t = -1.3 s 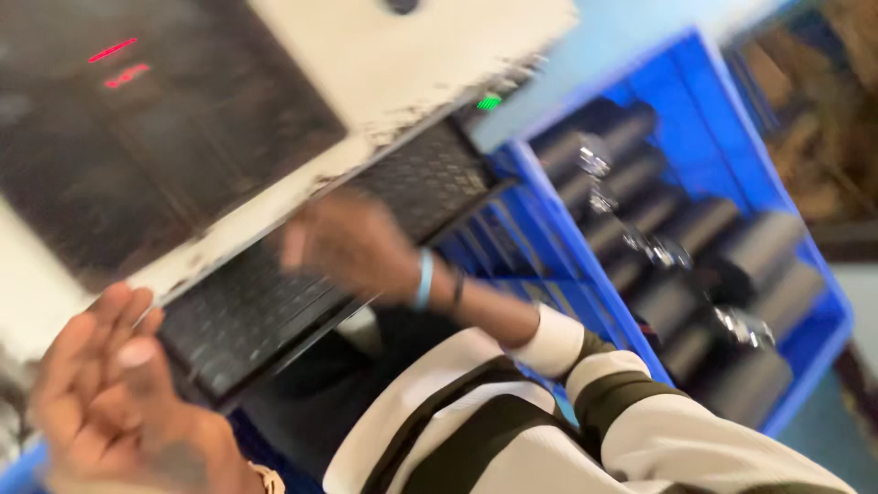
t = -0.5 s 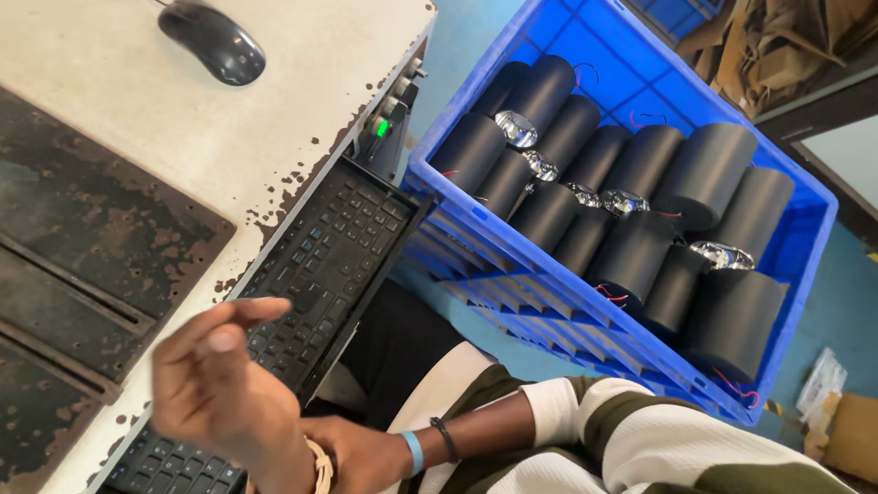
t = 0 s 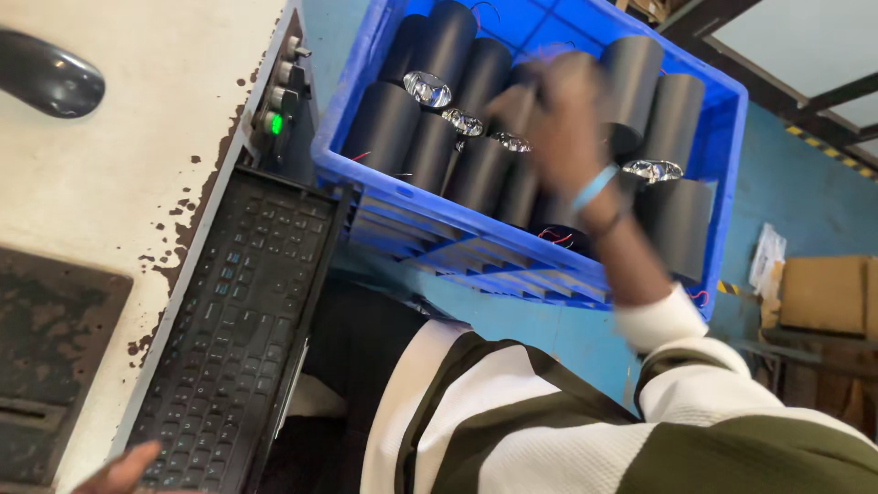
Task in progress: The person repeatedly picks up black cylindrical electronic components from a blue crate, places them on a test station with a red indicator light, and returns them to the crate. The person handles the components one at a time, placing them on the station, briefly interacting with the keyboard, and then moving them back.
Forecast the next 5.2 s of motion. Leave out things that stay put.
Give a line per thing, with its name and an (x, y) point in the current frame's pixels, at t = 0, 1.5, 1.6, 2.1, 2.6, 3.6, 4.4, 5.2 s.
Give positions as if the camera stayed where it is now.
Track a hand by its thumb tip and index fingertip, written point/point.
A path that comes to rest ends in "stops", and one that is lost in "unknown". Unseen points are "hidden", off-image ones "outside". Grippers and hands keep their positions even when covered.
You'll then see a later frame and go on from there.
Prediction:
black cylindrical lamp: (628, 91) outside outside outside outside outside stops
left hand: (98, 468)/(90, 444) (16, 439)/outside (10, 424)/outside outside outside outside outside outside
right hand: (519, 110)/(511, 112) outside outside (3, 405)/outside (17, 396)/outside (266, 336)/(259, 316) (43, 235)/(54, 228) outside

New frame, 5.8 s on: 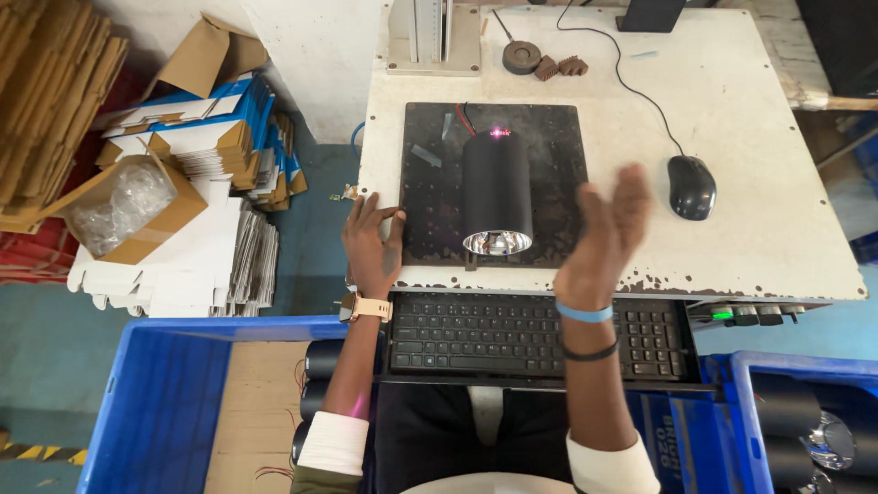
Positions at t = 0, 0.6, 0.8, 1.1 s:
right hand: (581, 187)/(615, 156) (585, 201)/(587, 184) (578, 215)/(583, 200) (575, 216)/(582, 201)

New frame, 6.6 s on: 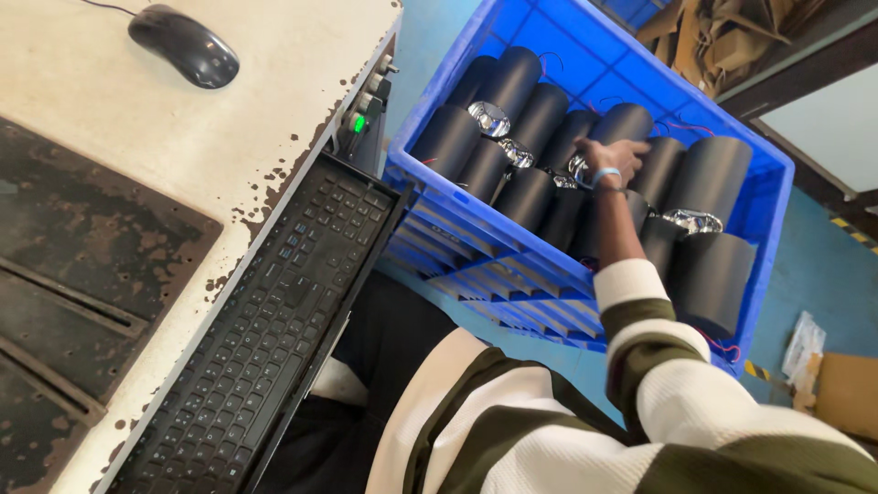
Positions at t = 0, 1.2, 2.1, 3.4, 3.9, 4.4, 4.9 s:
black cylindrical lamp: (613, 139) (11, 257) (41, 260) (34, 261) stops
left hand: (145, 443)/(105, 454) (82, 347)/outside (66, 352)/outside (71, 348)/outside (64, 351)/outside (65, 347)/outside (63, 346)/outside
right hand: (578, 134)/(660, 139) (24, 356)/outside (112, 286)/(51, 227) (97, 311)/(30, 240) (306, 301)/(299, 278) stops

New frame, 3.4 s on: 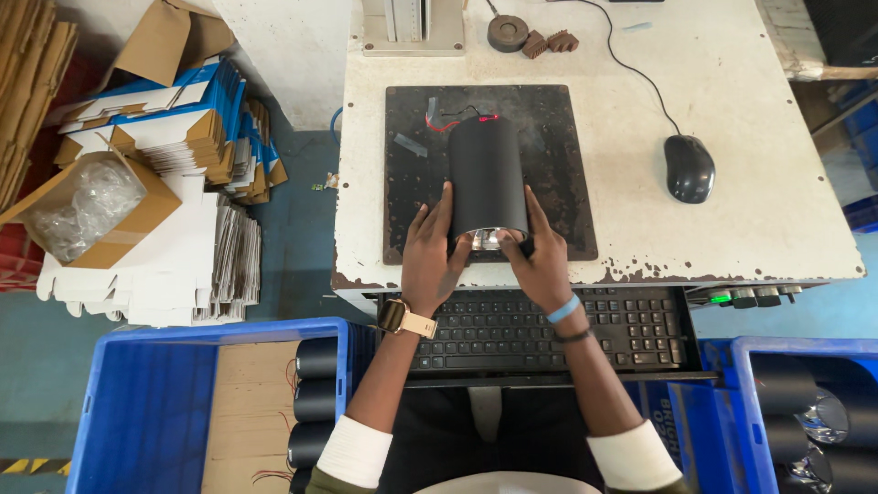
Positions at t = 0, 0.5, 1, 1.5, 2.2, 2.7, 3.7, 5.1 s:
left hand: (469, 234)/(443, 181) (468, 232)/(443, 184) (471, 231)/(443, 185) (472, 231)/(436, 182) (471, 230)/(443, 183) (476, 234)/(434, 182) (384, 205)/(364, 200) (386, 209)/(366, 198)
right hand: (497, 233)/(528, 183) (550, 347)/(562, 332) (556, 346)/(565, 335) (556, 345)/(564, 334) (557, 347)/(565, 336) (558, 345)/(564, 336) (588, 197)/(596, 188) (589, 201)/(597, 192)

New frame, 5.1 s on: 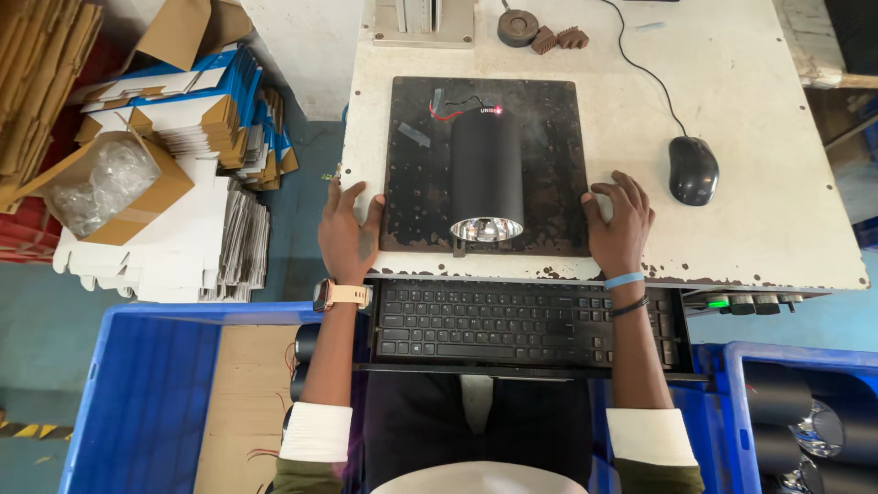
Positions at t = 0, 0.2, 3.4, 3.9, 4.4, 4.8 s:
black cylindrical lamp: (486, 176) (486, 176) (313, 447) hidden hidden hidden
left hand: (382, 196)/(363, 185) (382, 196)/(363, 184) (315, 437)/(265, 457) (301, 351)/(272, 342) (339, 288)/(316, 274) (392, 322)/(376, 294)

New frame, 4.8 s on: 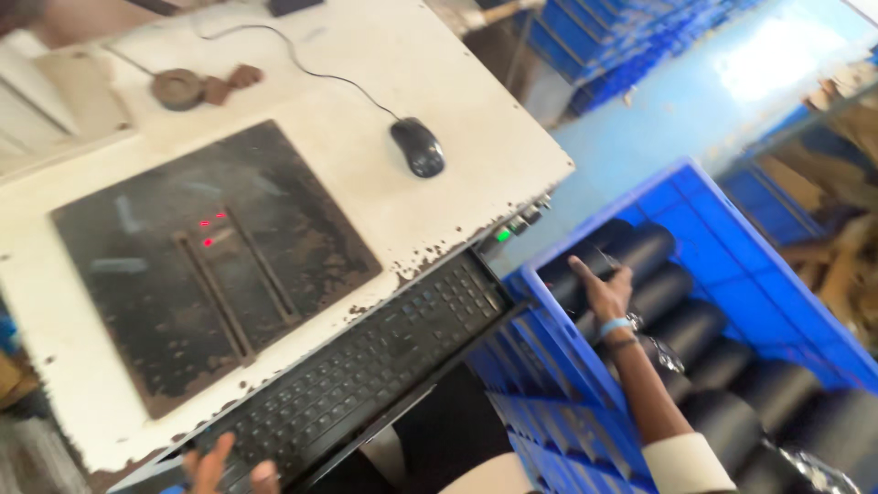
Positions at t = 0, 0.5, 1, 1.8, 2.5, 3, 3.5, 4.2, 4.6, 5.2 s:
black cylindrical lamp: (567, 283) (626, 265) (189, 310) (218, 261) (221, 264) (226, 262) stops
black keyboard on sliding tray: (359, 370) (359, 370) (359, 370) (359, 370) (359, 370) (359, 370) (359, 370) (391, 396) (399, 398) (398, 391)
left hand: (259, 447)/(223, 433) (443, 430)/(403, 348) (250, 361)/(143, 298) (251, 306)/(190, 283) (252, 312)/(187, 285) (252, 310)/(184, 285) (257, 306)/(170, 282) (81, 373)/(48, 338) (110, 361)/(94, 337) (134, 348)/(124, 336)
right hand: (571, 261)/(607, 267) (579, 279)/(624, 275) (289, 370)/(302, 314) (282, 286)/(279, 233) (281, 288)/(281, 238) (287, 287)/(282, 238) (353, 323)/(358, 296) (447, 401)/(428, 367) (451, 388)/(435, 364) (397, 220)/(394, 214)

